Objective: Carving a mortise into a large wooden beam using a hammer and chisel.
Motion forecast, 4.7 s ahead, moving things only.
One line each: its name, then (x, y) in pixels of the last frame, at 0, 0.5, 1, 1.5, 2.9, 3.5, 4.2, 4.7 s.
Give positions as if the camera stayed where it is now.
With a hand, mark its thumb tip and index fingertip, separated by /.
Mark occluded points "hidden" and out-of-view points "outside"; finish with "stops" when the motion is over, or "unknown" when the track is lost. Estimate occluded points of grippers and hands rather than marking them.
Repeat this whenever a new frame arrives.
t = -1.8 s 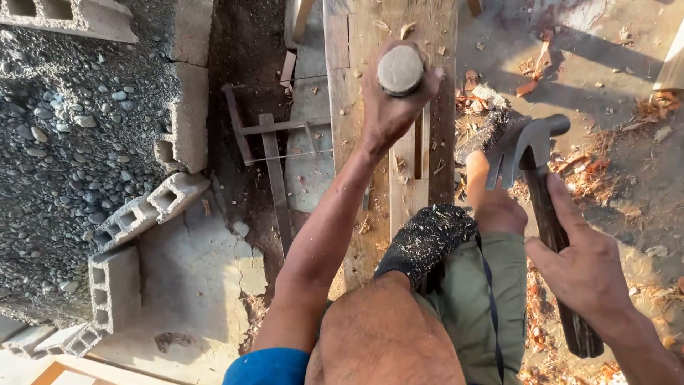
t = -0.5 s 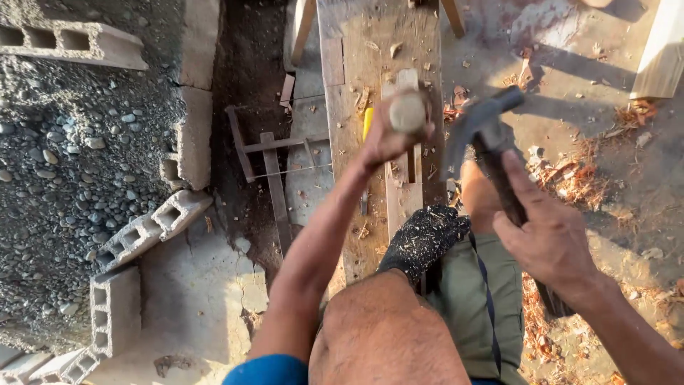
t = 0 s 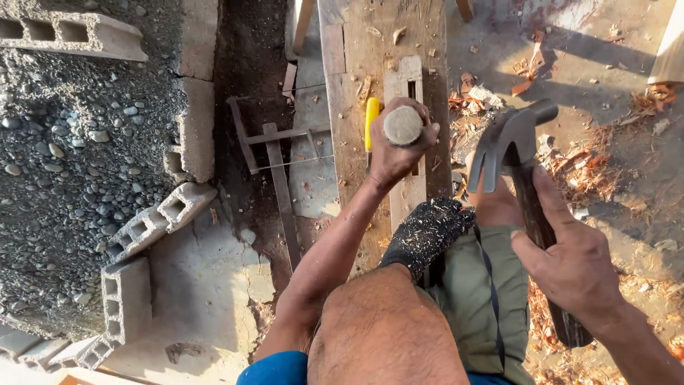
claw hammer with dark handle: (531, 203) (466, 163) (488, 184) (505, 193) (476, 195) (547, 235) (475, 208) (476, 212)
wide chisel with wooden handle: (403, 128) (404, 123) (406, 118) (407, 113) hidden (414, 147) (422, 163) (428, 173)
left hand: (435, 127)/(423, 117) (433, 132)/(423, 111) (441, 138)/(434, 119) (441, 130)/(432, 105) (453, 171)/(447, 141) (446, 151)/(434, 138) (452, 196)/(443, 170) (450, 180)/(440, 150)
right hand: (520, 236)/(548, 163) (479, 207)/(459, 151) (497, 219)/(488, 164) (495, 229)/(508, 172) (499, 229)/(478, 184) (530, 268)/(563, 206) (502, 253)/(486, 206) (501, 260)/(482, 212)

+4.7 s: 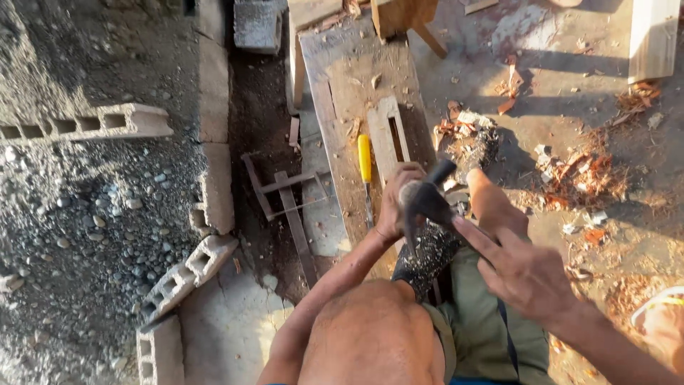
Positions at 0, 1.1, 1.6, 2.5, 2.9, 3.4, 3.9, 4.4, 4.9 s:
claw hammer with dark handle: (454, 225) (517, 266) (597, 151) (514, 227) (585, 201) (455, 178) (529, 235) (489, 128) (509, 235)
wide chisel with wooden handle: (408, 197) (412, 86) (420, 86) (391, 87) (405, 116) (416, 178) (417, 115) (399, 120) (381, 116)
left hand: (428, 200)/(417, 175) (434, 91)/(424, 77) (437, 93)/(429, 75) (418, 91)/(406, 77) (426, 117)/(415, 101) (405, 130)/(403, 109) (438, 123)/(428, 109) (424, 127)/(415, 114) (419, 117)/(405, 104)
right hand: (487, 268)/(457, 224) (505, 290)/(532, 242) (533, 186)/(573, 125) (501, 248)/(524, 193) (539, 228)/(606, 158) (465, 202)/(455, 146) (506, 250)/(543, 201) (480, 176)/(494, 121) (499, 262)/(522, 210)

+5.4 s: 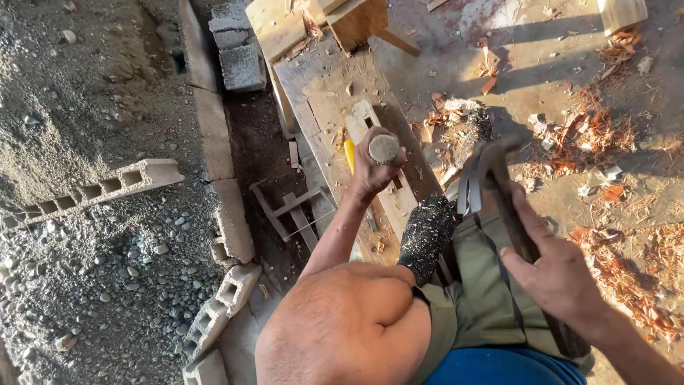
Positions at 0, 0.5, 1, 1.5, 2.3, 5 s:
claw hammer with dark handle: (516, 230) (420, 184) (519, 250) (513, 250) (429, 196) hidden
wide chisel with wooden handle: (383, 151) (376, 143) (370, 135) (385, 150) hidden (305, 149)
narrow chisel with yellow handle: (353, 168) (353, 168) (353, 168) (353, 168) (353, 168) (324, 165)
left hand: (403, 151)/(392, 140) (395, 162)/(389, 150) (387, 124)/(377, 120) (408, 152)/(395, 142) (407, 173)/(400, 162) (352, 146)/(333, 148)
right hand: (505, 256)/(522, 195) (443, 209)/(418, 163) (510, 270)/(527, 219) (504, 271)/(519, 218) (449, 226)/(424, 176) unknown

